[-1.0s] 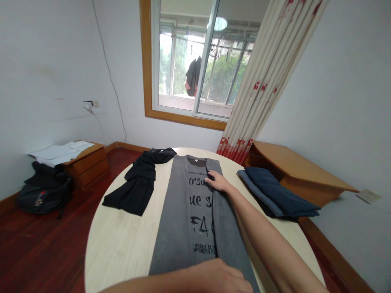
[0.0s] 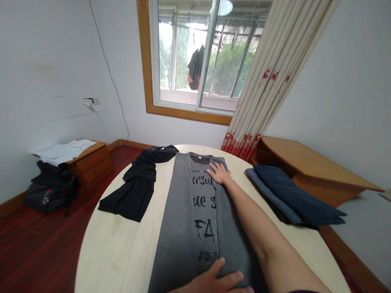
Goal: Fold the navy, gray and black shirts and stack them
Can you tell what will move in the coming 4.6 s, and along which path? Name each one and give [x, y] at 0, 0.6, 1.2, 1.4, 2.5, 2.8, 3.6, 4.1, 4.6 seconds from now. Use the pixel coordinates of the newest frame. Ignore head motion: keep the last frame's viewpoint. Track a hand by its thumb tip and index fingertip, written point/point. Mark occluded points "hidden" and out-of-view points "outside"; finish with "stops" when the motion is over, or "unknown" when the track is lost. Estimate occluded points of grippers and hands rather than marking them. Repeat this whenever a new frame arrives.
gray printed T-shirt: [203, 216] [203, 216] [203, 216] [203, 216] [210, 241] [212, 245] [209, 229] outside [204, 213]
right hand: [207, 169]/[210, 164] [212, 162]/[215, 159] [216, 189]/[217, 178] [217, 204]/[216, 191] outside outside [256, 265]/[243, 254] outside unknown

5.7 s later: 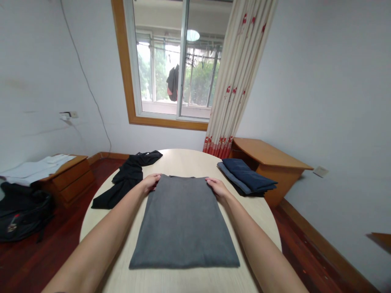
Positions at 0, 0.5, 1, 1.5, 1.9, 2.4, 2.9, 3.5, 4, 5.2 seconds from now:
left hand: [165, 177]/[164, 176] [158, 175]/[158, 172] [161, 181]/[159, 181] [163, 176]/[159, 177] [159, 184]/[155, 178] [158, 176]/[159, 173] [159, 177]/[158, 175] [157, 173]/[156, 175] [158, 171]/[156, 170] [162, 175]/[160, 168]

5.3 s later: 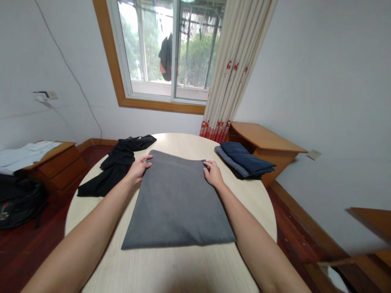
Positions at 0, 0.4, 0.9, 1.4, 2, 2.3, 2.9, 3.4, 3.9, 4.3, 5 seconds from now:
left hand: [153, 163]/[153, 156] [149, 166]/[149, 161] [164, 172]/[163, 163] [159, 171]/[154, 163] [138, 230]/[139, 211] [133, 238]/[137, 226] [170, 219]/[173, 203] [168, 182]/[166, 172] [163, 170]/[158, 162] [146, 178]/[151, 168] [134, 215]/[145, 210]
right hand: [204, 168]/[201, 163] [205, 167]/[202, 161] [204, 167]/[203, 159] [198, 172]/[199, 165] [222, 215]/[219, 205] [224, 225]/[222, 212] [186, 217]/[186, 199] [186, 183]/[189, 172] [190, 170]/[196, 163] [214, 179]/[211, 169] [223, 213]/[217, 210]

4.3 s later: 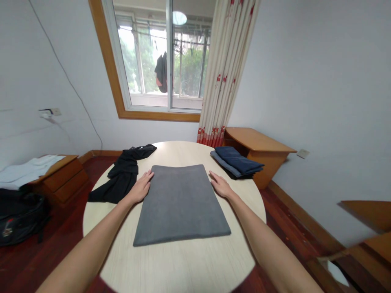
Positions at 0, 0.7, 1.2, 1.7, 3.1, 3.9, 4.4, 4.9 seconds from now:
gray printed T-shirt: [181, 203] [181, 196] [179, 180] [179, 180] [177, 183] [175, 184] [179, 186] [175, 205]
left hand: [150, 182]/[154, 174] [143, 213]/[152, 210] [154, 171]/[152, 171] [154, 177]/[151, 169] [168, 177]/[168, 173] [173, 183]/[172, 176] [156, 176]/[153, 171] [154, 175]/[143, 170]
right hand: [211, 180]/[209, 172] [219, 207]/[214, 207] [204, 170]/[205, 171] [205, 183]/[204, 169] [189, 177]/[189, 172] [185, 182]/[185, 174] [190, 188]/[197, 193] [184, 193]/[183, 194]

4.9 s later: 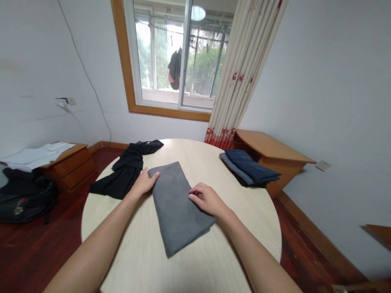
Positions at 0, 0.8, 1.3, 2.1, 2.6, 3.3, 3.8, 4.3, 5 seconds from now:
gray printed T-shirt: [179, 208] [182, 212] [187, 211] [266, 157] [245, 166] [250, 168] stops
black shirt: [126, 169] [126, 169] [126, 169] [126, 169] [126, 169] [126, 169] [125, 168] [163, 186] [172, 202]
left hand: [158, 172]/[148, 166] [175, 176]/[175, 170] [177, 189]/[180, 178] [270, 181]/[259, 175] [254, 189]/[247, 187] [149, 165]/[147, 160] [139, 171]/[136, 169] [178, 187]/[175, 189] [181, 196]/[183, 177]
right hand: [190, 196]/[188, 197] [194, 183]/[193, 177] [199, 192]/[195, 179] [263, 118]/[266, 119] [243, 158]/[249, 159] [239, 148]/[236, 150] [201, 182]/[200, 182] [198, 181]/[197, 179] [187, 186]/[186, 176]

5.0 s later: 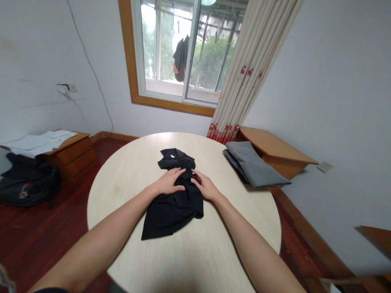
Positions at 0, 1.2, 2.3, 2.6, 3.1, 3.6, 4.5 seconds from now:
black shirt: [175, 194] [177, 197] [181, 199] [179, 198] [189, 173] [182, 170] [174, 216]
left hand: [183, 188]/[186, 171] [187, 177]/[178, 182] [183, 181]/[189, 173] [181, 174]/[182, 173] [155, 158]/[158, 156] [141, 152]/[142, 152] [158, 174]/[160, 164]
right hand: [191, 180]/[189, 170] [200, 177]/[198, 173] [194, 177]/[190, 170] [186, 195]/[190, 166] [216, 176]/[211, 163] [211, 177]/[206, 171] [196, 189]/[187, 187]

